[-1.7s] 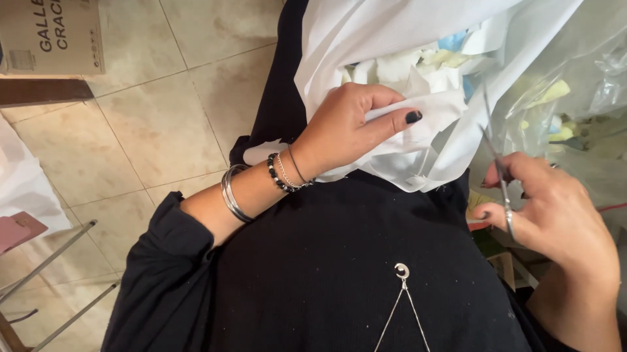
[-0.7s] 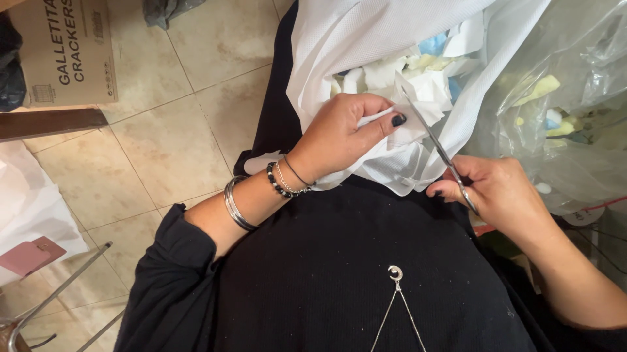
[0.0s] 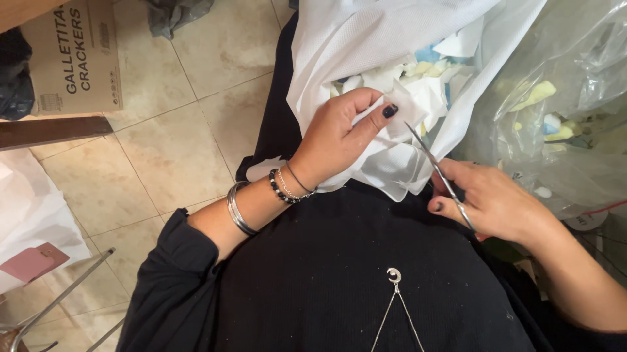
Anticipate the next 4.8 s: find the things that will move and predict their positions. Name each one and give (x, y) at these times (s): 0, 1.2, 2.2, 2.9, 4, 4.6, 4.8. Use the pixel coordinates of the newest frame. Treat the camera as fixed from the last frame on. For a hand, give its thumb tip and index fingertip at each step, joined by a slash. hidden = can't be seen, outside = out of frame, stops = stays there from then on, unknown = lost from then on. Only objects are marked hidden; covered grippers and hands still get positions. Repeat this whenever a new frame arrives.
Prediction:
metal scissors: (437, 167) (437, 169) (453, 171) (446, 156) (448, 154) (437, 158) (447, 158)
white fabric strip: (394, 121) (393, 119) (384, 130) (376, 140) (382, 135) (377, 139) (375, 134)
left hand: (391, 108)/(360, 130) (390, 103)/(394, 105) (395, 131)/(382, 143) (378, 146)/(363, 155) (376, 139)/(370, 146) (384, 141)/(366, 150) (378, 139)/(348, 148)
right hand: (432, 201)/(444, 195) (434, 201)/(442, 197) (440, 192)/(459, 195) (440, 197)/(450, 197) (442, 192)/(442, 196) (428, 198)/(458, 196) (442, 194)/(446, 199)

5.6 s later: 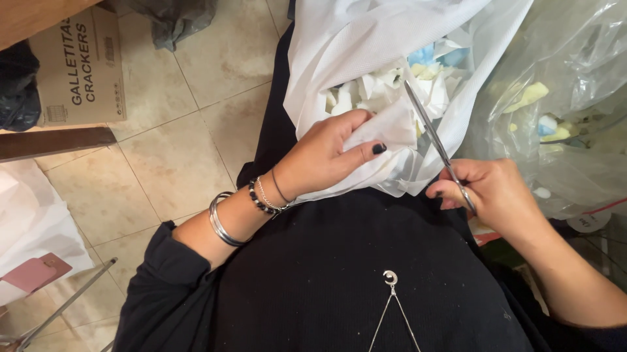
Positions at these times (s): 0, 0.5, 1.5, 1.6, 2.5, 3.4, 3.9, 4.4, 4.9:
metal scissors: (441, 150) (429, 163) (480, 145) (512, 129) (523, 98) (514, 143) (491, 127) (472, 161) (508, 143)
white fabric strip: (382, 135) (389, 141) (390, 141) (407, 142) (408, 170) (387, 170) (388, 169) (396, 163) (398, 119)
left hand: (381, 145)/(377, 139) (400, 158)/(400, 156) (393, 148)/(402, 136) (401, 150)/(414, 112) (406, 161)/(405, 160) (402, 154)/(401, 126) (374, 134)/(379, 137) (410, 187)/(387, 150) (389, 130)/(375, 148)
right hand: (434, 188)/(435, 192) (423, 209)/(453, 189) (446, 196)/(450, 185) (472, 194)/(439, 154) (443, 167)/(442, 137) (438, 139)/(445, 147) (430, 173)/(432, 133) (427, 161)/(425, 152) (497, 192)/(478, 150)

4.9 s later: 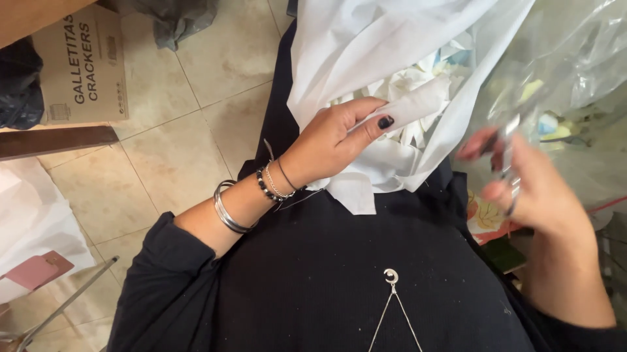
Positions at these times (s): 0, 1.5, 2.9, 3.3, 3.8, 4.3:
metal scissors: (509, 137) (429, 168) (438, 169) (429, 160) (433, 170) (434, 155)
white fabric strip: (400, 113) (382, 164) (384, 131) (383, 145) (390, 134) (373, 150)
left hand: (391, 124)/(377, 143) (395, 140)/(391, 148) (382, 127)/(382, 131) (399, 153)/(387, 138) (397, 139)/(391, 149) (382, 139)/(381, 145)
right hand: (499, 185)/(479, 144) (419, 199)/(433, 191) (432, 194)/(444, 191) (419, 192)/(422, 193) (425, 200)/(438, 194) (429, 190)/(427, 190)

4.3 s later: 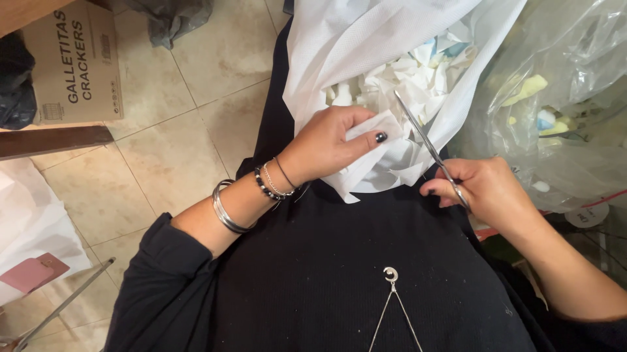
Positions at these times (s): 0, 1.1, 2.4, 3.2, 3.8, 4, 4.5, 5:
metal scissors: (433, 153) (420, 154) (521, 64) (430, 160) (434, 151) (429, 147) (423, 147) (423, 154)
white fabric strip: (372, 147) (373, 168) (426, 130) (407, 134) (409, 150) (393, 149) (377, 142) (367, 139)
left hand: (381, 136)/(379, 142) (405, 148)/(364, 150) (401, 157)/(424, 135) (404, 121)/(402, 129) (417, 133)/(421, 131) (403, 129)/(395, 141) (383, 134)/(377, 144) (376, 145)/(384, 137)
right hand: (428, 187)/(426, 188) (416, 189)/(419, 192) (431, 122)/(455, 132) (415, 209)/(433, 192) (418, 184)/(439, 182) (418, 180)/(423, 187) (418, 182)/(421, 185) (419, 197)/(437, 183)

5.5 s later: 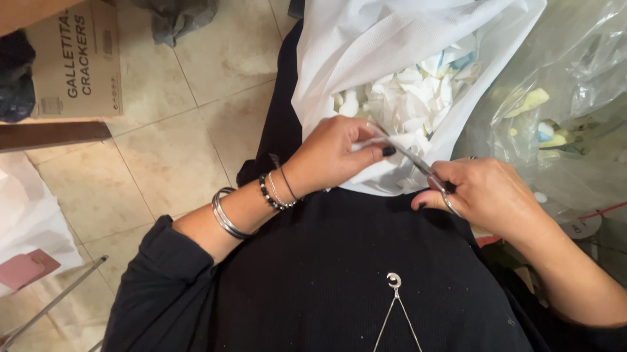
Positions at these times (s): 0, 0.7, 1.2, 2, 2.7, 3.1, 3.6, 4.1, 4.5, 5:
metal scissors: (419, 164) (430, 160) (421, 154) (438, 167) (424, 164) (416, 162) (428, 167) (418, 164) (420, 164) (413, 172)
white fabric strip: (377, 149) (377, 121) (386, 136) (377, 140) (385, 147) (382, 149) (374, 126) (380, 137) (375, 143) (378, 161)
left hand: (393, 149)/(392, 148) (378, 115)/(386, 96) (397, 137)/(400, 133) (391, 146)/(392, 140) (391, 156)/(402, 148) (392, 160)/(401, 153) (373, 126)/(367, 138) (391, 142)/(391, 145) (393, 149)/(392, 154) (390, 182)/(390, 175)
right hand: (416, 201)/(454, 190) (422, 201)/(441, 187) (411, 192)/(453, 190) (426, 196)/(446, 185) (415, 205)/(441, 181) (410, 205)/(436, 181) (419, 203)/(436, 190) (409, 200)/(434, 200) (409, 199)/(437, 198) (414, 216)/(442, 188)

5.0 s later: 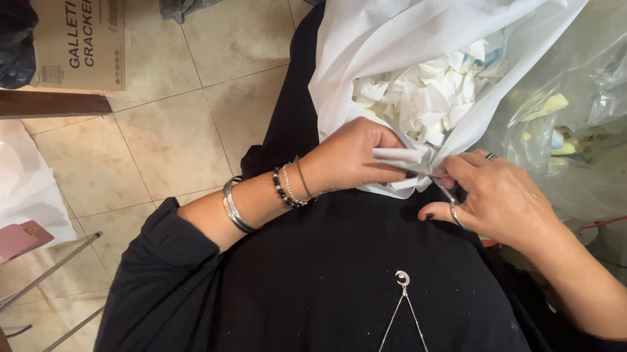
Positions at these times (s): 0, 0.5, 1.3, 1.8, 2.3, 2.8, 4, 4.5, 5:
metal scissors: (427, 170) (427, 169) (428, 168) (448, 166) (438, 162) (443, 161) (523, 143) (605, 77) (579, 129)
white fabric strip: (397, 155) (395, 146) (405, 151) (399, 114) (396, 137) (405, 139) hidden hidden hidden
white cloth sack of scraps: (426, 66) (426, 66) (426, 66) (426, 66) (426, 66) (426, 66) (426, 66) (424, 71) (386, 86)
left hand: (407, 178)/(408, 171) (398, 169)/(406, 155) (404, 165)/(410, 161) (404, 117)/(400, 106) (415, 137)/(409, 137) (405, 142)/(413, 137) (403, 136)/(419, 110) (426, 102)/(449, 90) (377, 140)/(394, 110)
right hand: (425, 215)/(456, 188) (421, 213)/(453, 188) (424, 208)/(461, 187) (437, 203)/(450, 195) (427, 200)/(441, 203) (437, 197)/(438, 198) (475, 189)/(484, 167) (502, 99)/(515, 101) (478, 148)/(490, 160)

